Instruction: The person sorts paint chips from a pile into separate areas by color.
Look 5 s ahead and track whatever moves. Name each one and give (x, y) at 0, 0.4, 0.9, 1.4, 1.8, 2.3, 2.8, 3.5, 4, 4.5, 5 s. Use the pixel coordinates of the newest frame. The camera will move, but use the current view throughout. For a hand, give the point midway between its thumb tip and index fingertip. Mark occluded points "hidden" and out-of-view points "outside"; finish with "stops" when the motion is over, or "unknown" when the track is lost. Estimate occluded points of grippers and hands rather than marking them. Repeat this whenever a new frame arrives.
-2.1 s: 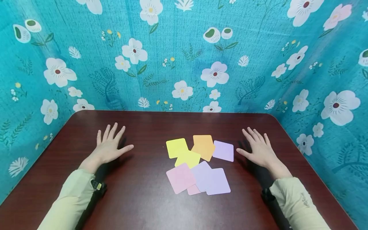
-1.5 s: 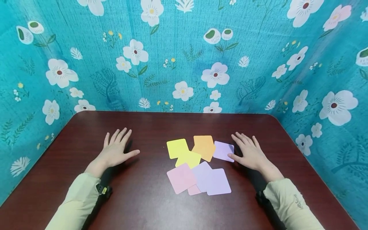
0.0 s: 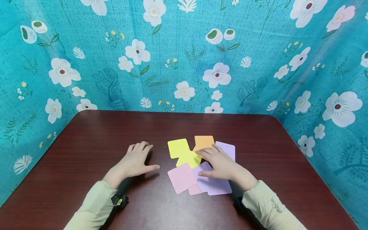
pink paint chip: (182, 178) (182, 178) (182, 178) (182, 178) (181, 179) (178, 178) (171, 170) (161, 160) (156, 152) (152, 146) (151, 139)
left hand: (159, 157) (168, 164) (176, 176) (178, 179) (178, 180) (177, 181) (170, 173) (161, 160) (156, 153) (152, 147) (151, 141)
right hand: (201, 164) (195, 172) (193, 177) (192, 177) (191, 179) (188, 178) (182, 171) (172, 162) (166, 154) (162, 146) (160, 141)

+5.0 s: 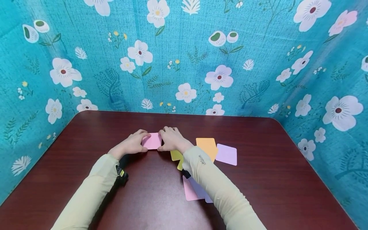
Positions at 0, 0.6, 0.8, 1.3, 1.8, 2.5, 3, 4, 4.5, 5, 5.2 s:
yellow paint chip: (177, 155) (177, 155) (177, 155) (177, 155) (177, 155) (177, 155) (177, 155) (182, 151) (181, 152) (180, 150) (178, 147)
left hand: (152, 143) (155, 137) (155, 136) (155, 137) (155, 137) (163, 138) (169, 143) (178, 151) (178, 152) (177, 150) (175, 148)
right hand: (162, 143) (164, 138) (163, 136) (163, 138) (164, 136) (177, 137) (180, 142) (182, 151) (183, 151) (181, 148) (178, 145)

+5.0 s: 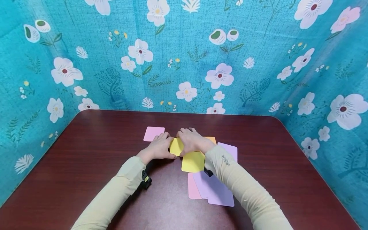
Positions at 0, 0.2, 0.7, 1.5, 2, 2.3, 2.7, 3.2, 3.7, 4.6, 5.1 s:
yellow paint chip: (178, 147) (176, 145) (172, 142) (163, 143) (157, 146) (153, 148) (150, 150) stops
left hand: (177, 149) (176, 147) (171, 143) (162, 144) (155, 147) (152, 149) (149, 152) (148, 153) (147, 152) (153, 150) (166, 151)
right hand: (181, 147) (179, 144) (178, 141) (173, 143) (167, 149) (164, 152) (161, 154) (160, 155) (159, 155) (173, 151) (184, 153)

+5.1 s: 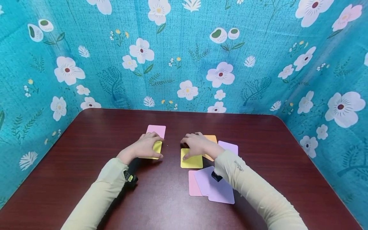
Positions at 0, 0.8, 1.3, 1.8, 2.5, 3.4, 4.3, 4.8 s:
yellow paint chip: (191, 159) (191, 159) (191, 158) (190, 157) (183, 154) (167, 149) (153, 149) (150, 149)
left hand: (167, 149) (184, 157) (188, 159) (188, 159) (181, 156) (164, 150) (151, 149) (148, 151)
right hand: (185, 152) (193, 156) (196, 159) (196, 159) (189, 155) (177, 151) (164, 151) (160, 153)

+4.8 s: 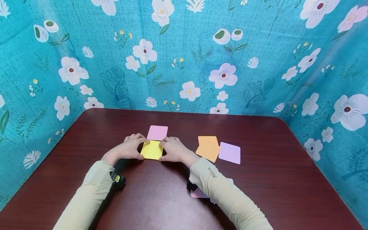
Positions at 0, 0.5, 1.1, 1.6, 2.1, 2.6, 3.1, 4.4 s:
orange paint chip: (208, 151) (208, 151) (208, 151) (208, 151) (208, 151) (208, 151) (205, 150) (198, 151)
left hand: (150, 151) (150, 153) (155, 150) (171, 152) (185, 153) (197, 151) (202, 149) (195, 151)
right hand: (162, 153) (162, 153) (167, 151) (183, 149) (197, 148) (208, 149) (213, 153) (202, 152)

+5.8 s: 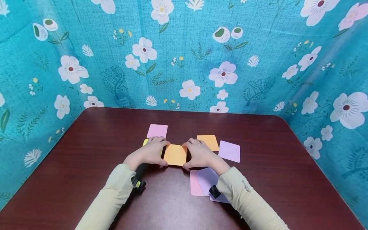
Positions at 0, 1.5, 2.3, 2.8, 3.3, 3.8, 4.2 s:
orange paint chip: (175, 155) (160, 168) (151, 172) (146, 171) stops
left hand: (172, 154) (157, 168) (147, 172) (142, 171) stops
right hand: (186, 156) (172, 171) (162, 175) (157, 175) stops

